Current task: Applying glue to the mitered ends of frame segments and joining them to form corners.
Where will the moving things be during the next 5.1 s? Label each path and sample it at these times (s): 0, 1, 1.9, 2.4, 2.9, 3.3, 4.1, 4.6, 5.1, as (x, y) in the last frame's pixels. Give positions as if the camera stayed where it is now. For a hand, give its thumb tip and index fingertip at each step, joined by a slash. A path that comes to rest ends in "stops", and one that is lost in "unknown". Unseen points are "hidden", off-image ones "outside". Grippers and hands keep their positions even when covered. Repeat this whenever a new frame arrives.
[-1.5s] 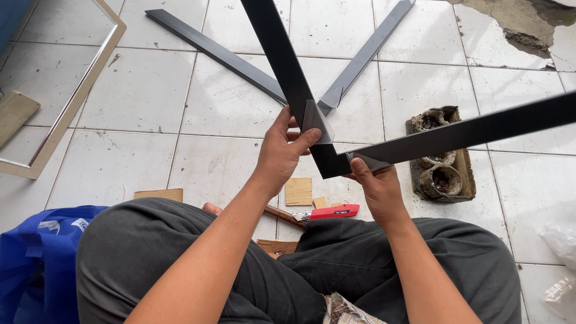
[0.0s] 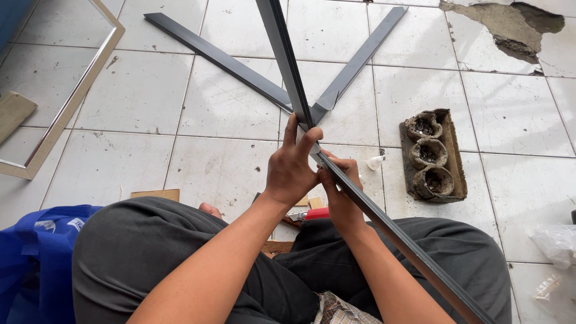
small white glue bottle: (374, 163) (380, 163) (351, 160) (349, 161) (349, 160) (348, 160) (347, 162) (369, 151) (365, 169)
right hand: (320, 167)/(328, 158) (377, 162)/(375, 157) (342, 170)/(342, 167) (339, 170)/(339, 166) (338, 168)/(341, 167) (338, 169)/(339, 168) (337, 168)/(339, 168) (363, 157)/(365, 151) (363, 178)/(362, 165)

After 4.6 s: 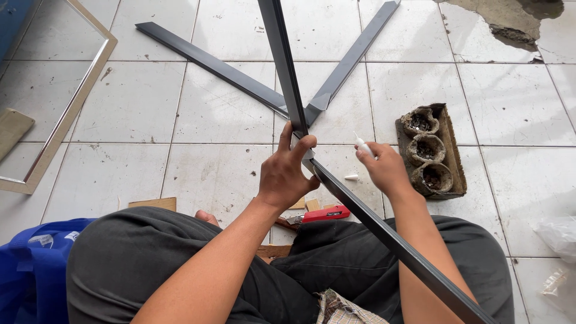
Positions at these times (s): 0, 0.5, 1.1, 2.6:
dark gray L-shaped frame section: (308, 158) (307, 158) (306, 157) (318, 180)
small white glue bottle: (364, 148) (362, 166) (371, 165) hidden
left hand: (315, 172)/(313, 146) (314, 174)/(310, 145) (313, 173)/(309, 144) (293, 122)/(294, 141)
right hand: (358, 154)/(361, 148) (360, 175)/(358, 162) (396, 168)/(391, 143) (368, 156)/(356, 149)

